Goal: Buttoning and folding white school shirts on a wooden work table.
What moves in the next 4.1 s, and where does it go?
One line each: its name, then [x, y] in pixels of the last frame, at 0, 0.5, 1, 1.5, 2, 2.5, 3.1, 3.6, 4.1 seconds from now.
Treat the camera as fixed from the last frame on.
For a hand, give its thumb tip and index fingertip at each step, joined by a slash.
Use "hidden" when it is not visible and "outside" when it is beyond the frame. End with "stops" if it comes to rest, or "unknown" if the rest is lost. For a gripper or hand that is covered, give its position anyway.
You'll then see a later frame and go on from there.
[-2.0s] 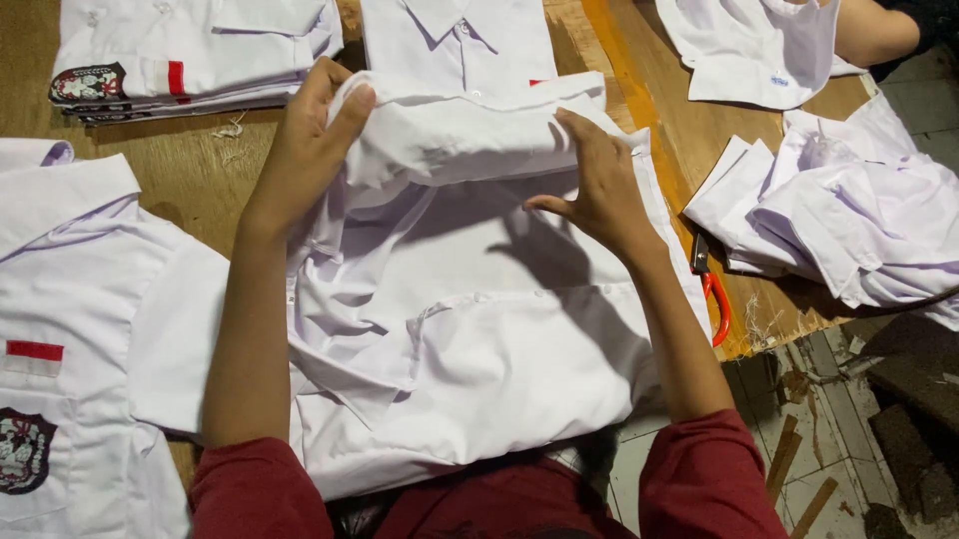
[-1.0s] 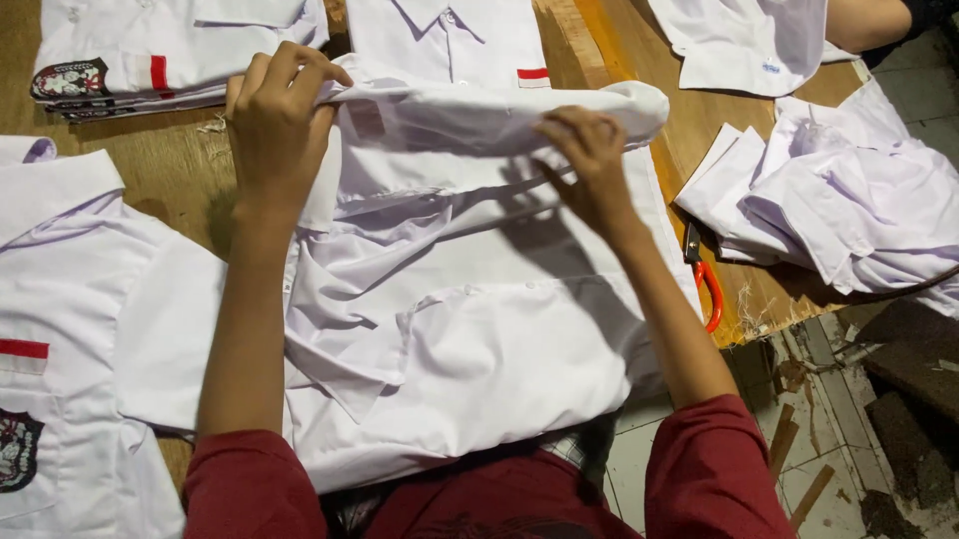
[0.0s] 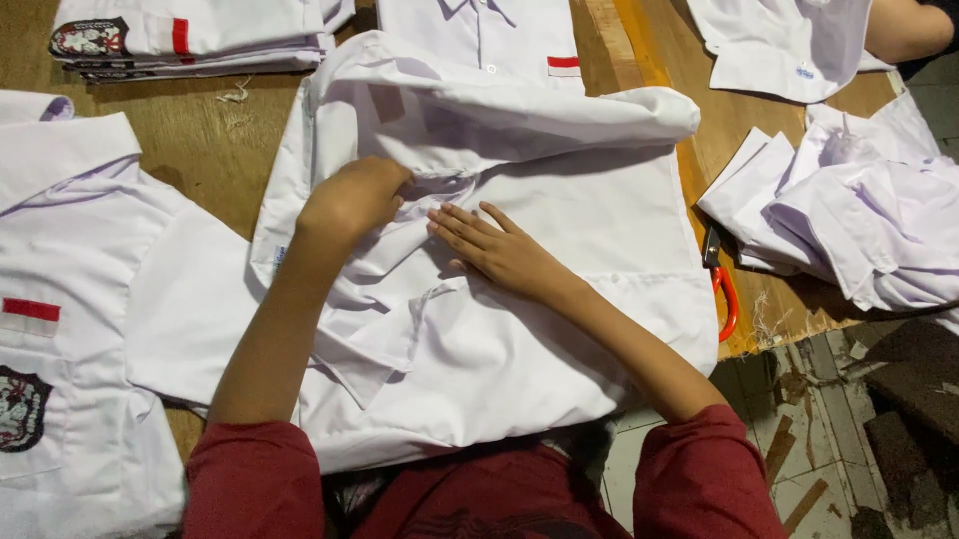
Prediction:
white school shirt with crest pocket: [491, 255] [488, 253] [477, 254] [474, 250] [475, 254] [478, 249] [476, 238] [463, 258] [461, 255]
left hand: [397, 199]/[406, 192] [373, 178]/[367, 181] [350, 169]/[340, 168] [340, 164]/[335, 178] [421, 235]/[399, 195] [320, 289]/[333, 293] [303, 289]/[306, 292] [292, 398]/[350, 363] [335, 423]/[377, 369]
right hand: [451, 260]/[431, 226] [514, 266]/[497, 229] [520, 256]/[508, 215] [613, 212]/[617, 174] [587, 308]/[599, 263] [649, 220]/[673, 210] [679, 288]/[680, 308] [681, 360]/[664, 355] [653, 392]/[651, 403]

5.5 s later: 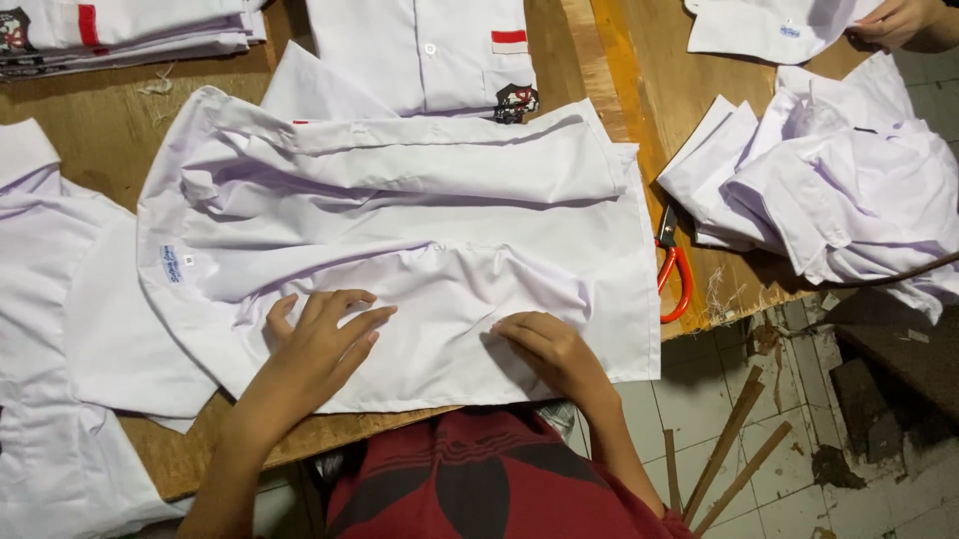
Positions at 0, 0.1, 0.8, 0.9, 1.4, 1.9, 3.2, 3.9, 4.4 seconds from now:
left hand: [372, 336]/[387, 321] [382, 328]/[397, 310] [482, 287]/[473, 281] [482, 301]/[473, 293] [470, 303]/[465, 297] [479, 277]/[469, 272] [429, 225]/[435, 221] [190, 354]/[232, 342] [213, 368]/[250, 344]
right hand: [510, 337]/[497, 331] [518, 320]/[510, 311] [740, 282]/[730, 302] [731, 289]/[706, 294] [656, 325]/[667, 326] [645, 335]/[657, 314] [593, 253]/[598, 242] [588, 234]/[589, 243] [694, 302]/[684, 334]

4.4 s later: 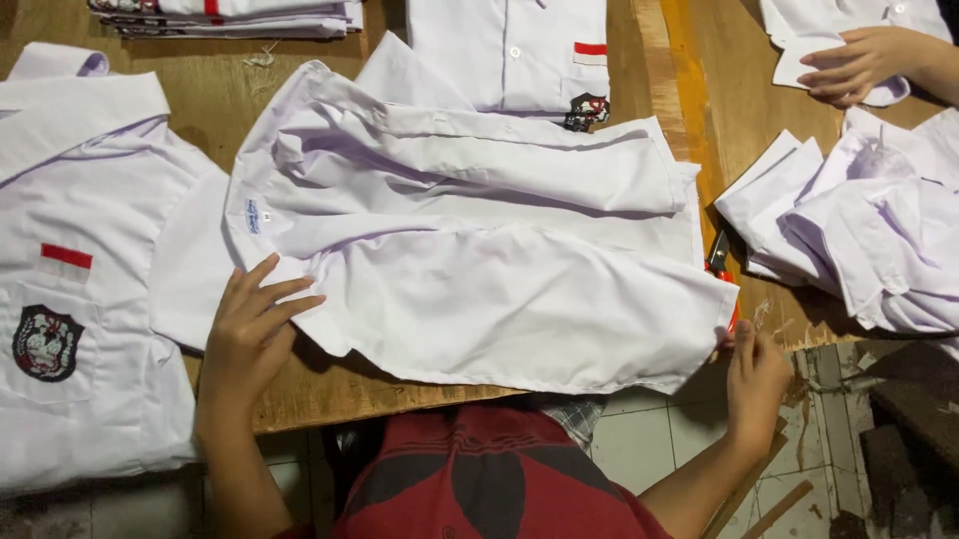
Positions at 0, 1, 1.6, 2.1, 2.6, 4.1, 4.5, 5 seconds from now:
white school shirt with crest pocket: [474, 237] [494, 228] [486, 222] [486, 235] [472, 259] [484, 269] [480, 270] [489, 242]
left hand: [280, 318]/[317, 300] [282, 222]/[259, 222] [421, 362]/[432, 342] [362, 353]/[370, 361] [298, 339]/[305, 346] [270, 242]/[313, 218] [373, 92]/[344, 99] outside
right hand: [745, 323]/[729, 357] [730, 253]/[746, 228] [692, 239]/[756, 201] [642, 293]/[634, 278] [635, 314]/[623, 293] [688, 239]/[684, 230] [664, 152]/[690, 160] [721, 87]/[762, 79]

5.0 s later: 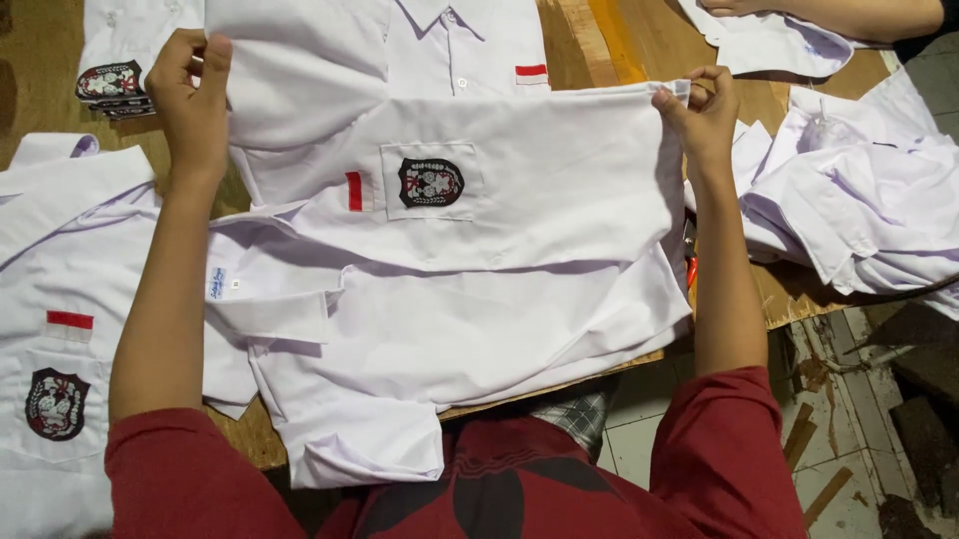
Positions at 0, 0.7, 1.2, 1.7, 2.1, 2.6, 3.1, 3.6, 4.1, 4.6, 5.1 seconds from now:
left hand: [222, 35]/[225, 58] [332, 322]/[312, 286] [295, 281]/[281, 282] [319, 272]/[302, 268] [334, 259]/[310, 251] [439, 243]/[446, 220] [435, 245]/[441, 234] [434, 238]/[433, 223] [434, 238]/[433, 225] [434, 238]/[433, 224] [420, 230]/[423, 208]
right hand: [654, 91]/[689, 80] [611, 257]/[642, 200] [698, 282]/[712, 262] [685, 297]/[690, 288] [669, 286]/[675, 267] [504, 249]/[487, 232] [467, 223]/[458, 213] [467, 230]/[453, 223] [473, 230]/[462, 222] [459, 244]/[445, 234] [445, 231]/[449, 228]

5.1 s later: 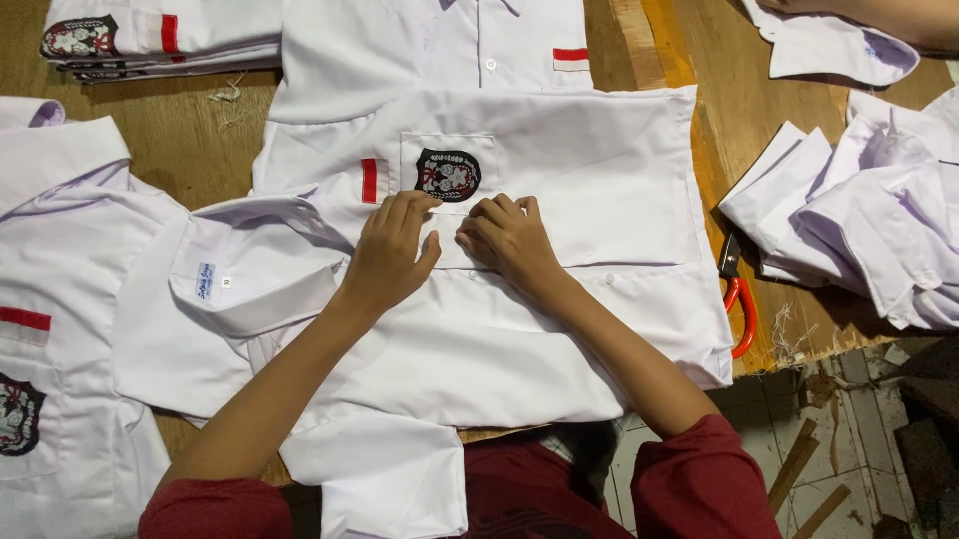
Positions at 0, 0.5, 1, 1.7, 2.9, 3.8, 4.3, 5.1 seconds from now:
left hand: [432, 229]/[437, 205] [441, 234]/[447, 223] [440, 234]/[444, 224] [430, 232]/[442, 213] [428, 238]/[448, 200] [434, 251]/[437, 264] [427, 248]/[429, 264] [458, 266]/[476, 243]
right hand: [460, 232]/[464, 229] [549, 171]/[550, 180] [690, 152]/[700, 173] [472, 251]/[465, 204] [533, 199]/[547, 155] [506, 229]/[493, 218] [485, 262]/[481, 240] [543, 218]/[549, 214]

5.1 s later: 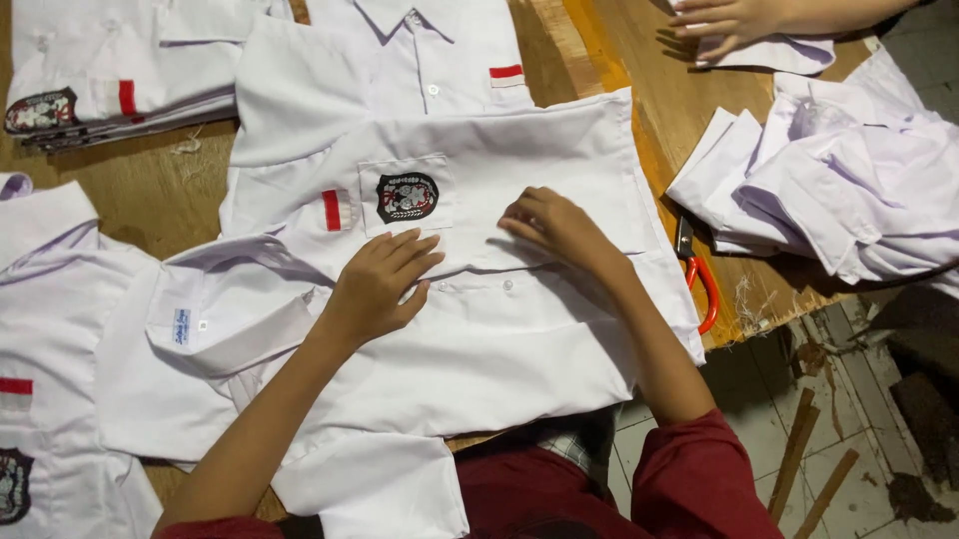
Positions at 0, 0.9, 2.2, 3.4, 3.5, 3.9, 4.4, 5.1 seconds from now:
left hand: [427, 280]/[440, 256] [443, 282]/[455, 263] [445, 289]/[453, 276] [275, 294]/[265, 302] [278, 292]/[266, 302] [273, 293]/[268, 304] [264, 295]/[258, 302] [257, 306]/[241, 320]
right hand: [502, 225]/[508, 221] [643, 179]/[657, 189] [523, 241]/[524, 200] [365, 294]/[356, 287] [366, 294]/[360, 289] [321, 285]/[323, 268] [294, 287]/[296, 263] [229, 378]/[238, 375]

